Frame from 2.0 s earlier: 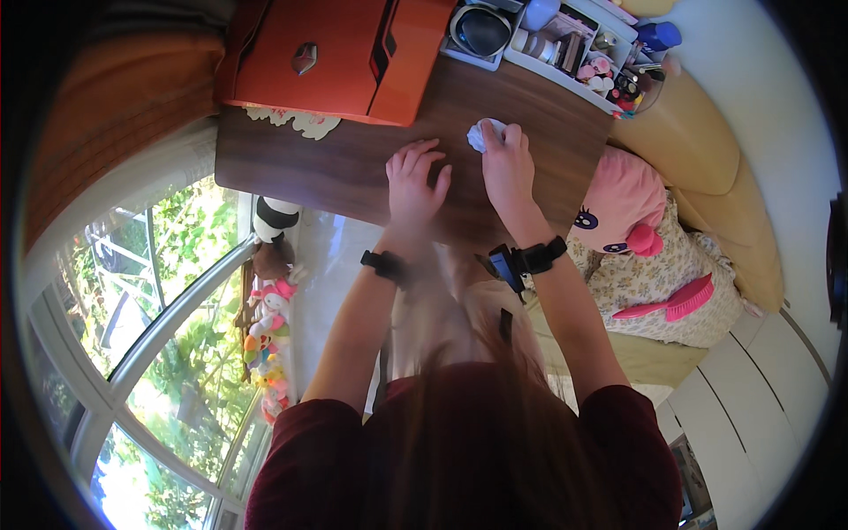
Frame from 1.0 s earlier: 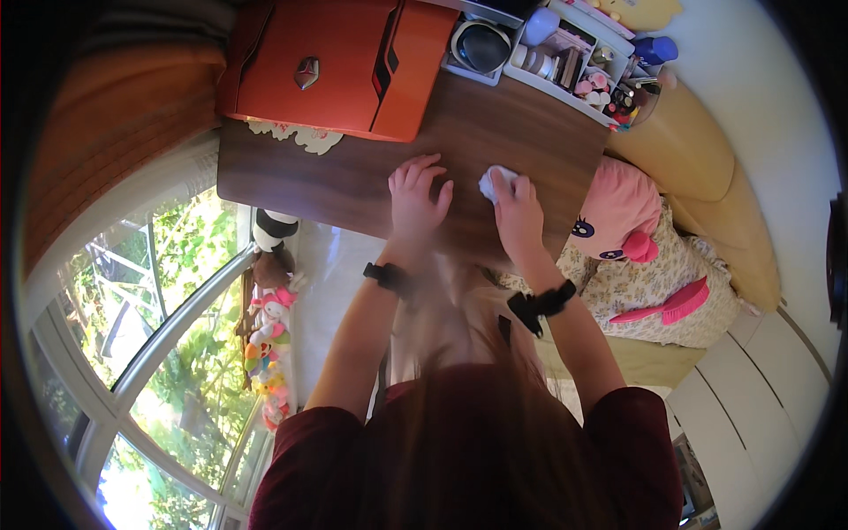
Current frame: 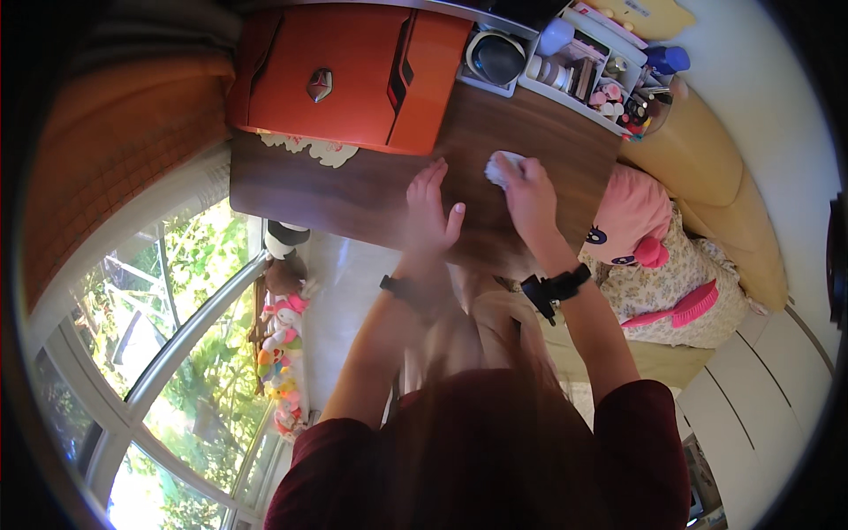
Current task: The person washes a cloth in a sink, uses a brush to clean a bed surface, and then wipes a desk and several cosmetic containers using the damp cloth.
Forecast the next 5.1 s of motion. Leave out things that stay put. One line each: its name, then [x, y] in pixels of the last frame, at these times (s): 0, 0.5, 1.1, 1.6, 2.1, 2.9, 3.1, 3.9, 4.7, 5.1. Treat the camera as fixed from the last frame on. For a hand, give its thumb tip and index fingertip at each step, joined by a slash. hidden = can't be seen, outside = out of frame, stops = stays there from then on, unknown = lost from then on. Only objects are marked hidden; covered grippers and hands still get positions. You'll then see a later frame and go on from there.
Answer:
white cloth: [501, 167] [541, 146] [522, 144] [525, 145] [507, 98] [501, 179] [500, 199] [599, 160] [684, 195] [721, 246]
small black computer mouse: [500, 60] [500, 60] [504, 57] [438, 45] [426, 45] stops
round dark teal cosmetic jar: [492, 58] [492, 58] [492, 58] [492, 58] [500, 74] [490, 124] [515, 155] [551, 231] [619, 220] [592, 196]
left hand: [463, 204]/[443, 167] [460, 202]/[442, 166] [508, 81]/[483, 41] [458, 68]/[427, 27] [506, 103]/[472, 48] [492, 169]/[449, 83] [503, 198]/[483, 91] [517, 274]/[517, 145] [616, 246]/[573, 124] [599, 264]/[567, 134]
right hand: [500, 177]/[493, 160] [551, 157]/[556, 144] [525, 159]/[528, 133] [530, 160]/[532, 132] [513, 121]/[506, 96] [505, 205]/[501, 174] [506, 216]/[506, 191] [604, 184]/[591, 129] [688, 230]/[695, 157] [703, 289]/[740, 212]

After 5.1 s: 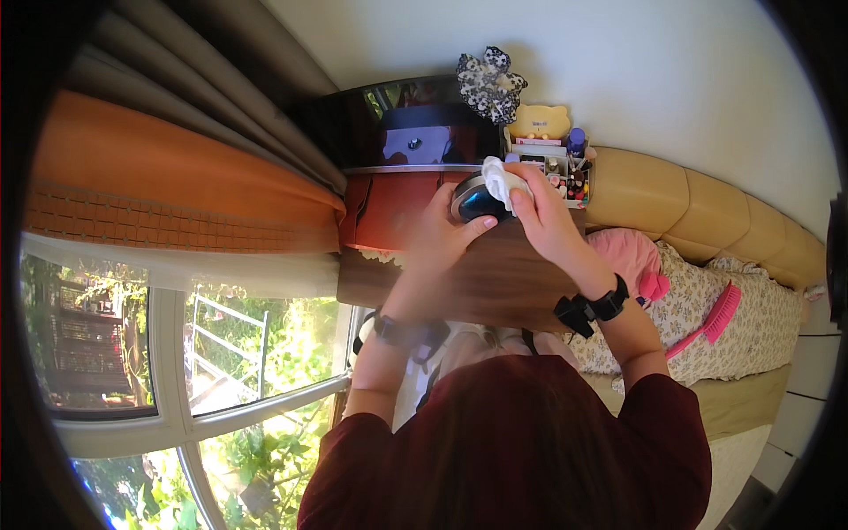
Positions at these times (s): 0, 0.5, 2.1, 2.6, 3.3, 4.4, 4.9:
white cloth: [500, 182] [512, 204] [529, 262] [541, 214] [529, 173] [526, 184] [514, 167]
round dark teal cosmetic jar: [480, 201] [483, 190] [456, 227] [492, 198] [485, 193] stops
left hand: [497, 224]/[476, 193] [473, 201]/[485, 179] [472, 236]/[452, 215] [504, 215]/[493, 187] [521, 211]/[517, 190] [517, 213]/[518, 198] [509, 208]/[506, 187]
right hand: [507, 196]/[500, 171] [511, 222]/[521, 188] [535, 267]/[535, 256] [545, 225]/[548, 211] [534, 189]/[534, 174] [531, 201]/[533, 184] [517, 183]/[516, 168]

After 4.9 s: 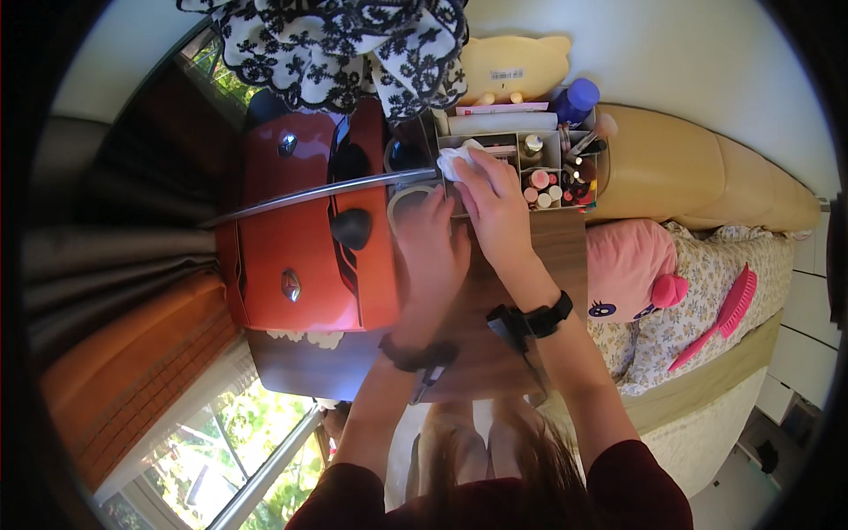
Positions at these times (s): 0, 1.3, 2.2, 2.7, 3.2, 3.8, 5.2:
white cloth: [457, 160] [544, 144] [491, 133] [622, 192] [581, 214] [545, 216] [488, 214]
left hand: [457, 231]/[447, 199] [480, 203]/[473, 160] [479, 202]/[476, 164] [522, 205]/[521, 167] [575, 205]/[596, 169] [564, 202]/[582, 176] [426, 211]/[433, 189]
right hand: [466, 189]/[461, 164] [546, 174]/[543, 148] [499, 160]/[497, 137] [628, 204]/[632, 187] [589, 224]/[591, 207] [531, 224]/[551, 222] [476, 224]/[494, 215]

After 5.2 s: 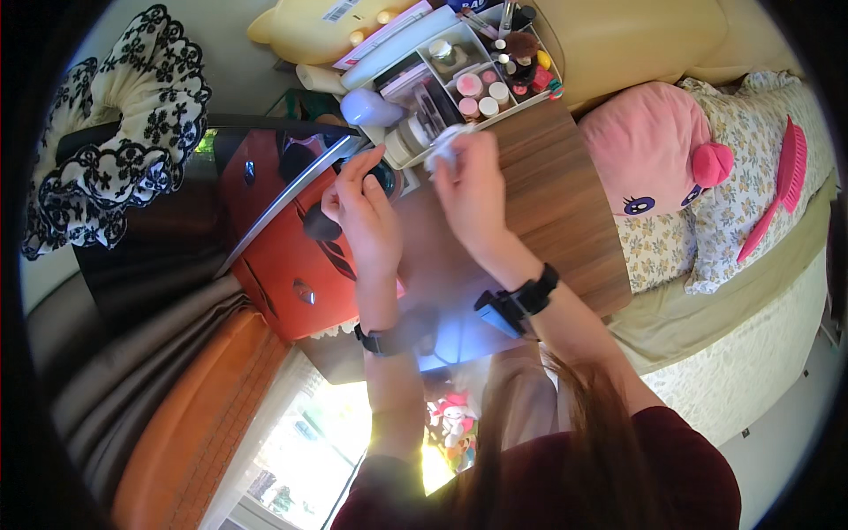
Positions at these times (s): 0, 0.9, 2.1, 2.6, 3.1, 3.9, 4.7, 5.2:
white cloth: [447, 147] [584, 144] [627, 187] [627, 226] [567, 225] [589, 263] [515, 282] [441, 256]
cosmetics organizer with yellow mirror: [443, 82] [445, 77] [486, 203] [520, 278] [528, 269] [489, 271] [484, 363] [481, 361]
left hand: [371, 177]/[368, 152] [434, 164]/[433, 149] [489, 267]/[481, 271] [492, 344]/[469, 334] [527, 316]/[523, 276] [515, 310]/[480, 265] [521, 343]/[423, 300] [535, 349]/[449, 313]
right hand: [440, 163]/[453, 145] [586, 159]/[586, 151] [638, 198]/[637, 188] [632, 241]/[632, 221] [572, 247]/[568, 228] [599, 263]/[589, 244] [549, 292]/[527, 287] [476, 271]/[448, 265]

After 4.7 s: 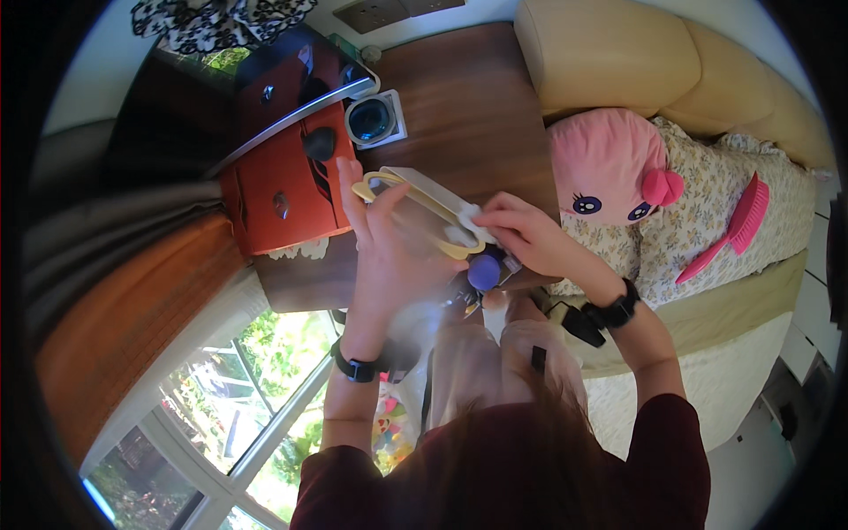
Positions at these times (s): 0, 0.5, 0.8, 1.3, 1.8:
white cloth: [470, 219] [416, 185] [392, 168] [514, 243] [588, 255]
cosmetics organizer with yellow mirror: [435, 245] [433, 244] [426, 244] [438, 254] [448, 228]
left hand: [466, 252]/[402, 180] [476, 265]/[418, 194] [472, 259]/[407, 189] [477, 248]/[421, 190] [446, 161]/[363, 152]
right hand: [496, 233]/[479, 225] [441, 204]/[420, 194] [425, 183]/[400, 171] [509, 234]/[482, 220] [606, 252]/[593, 210]

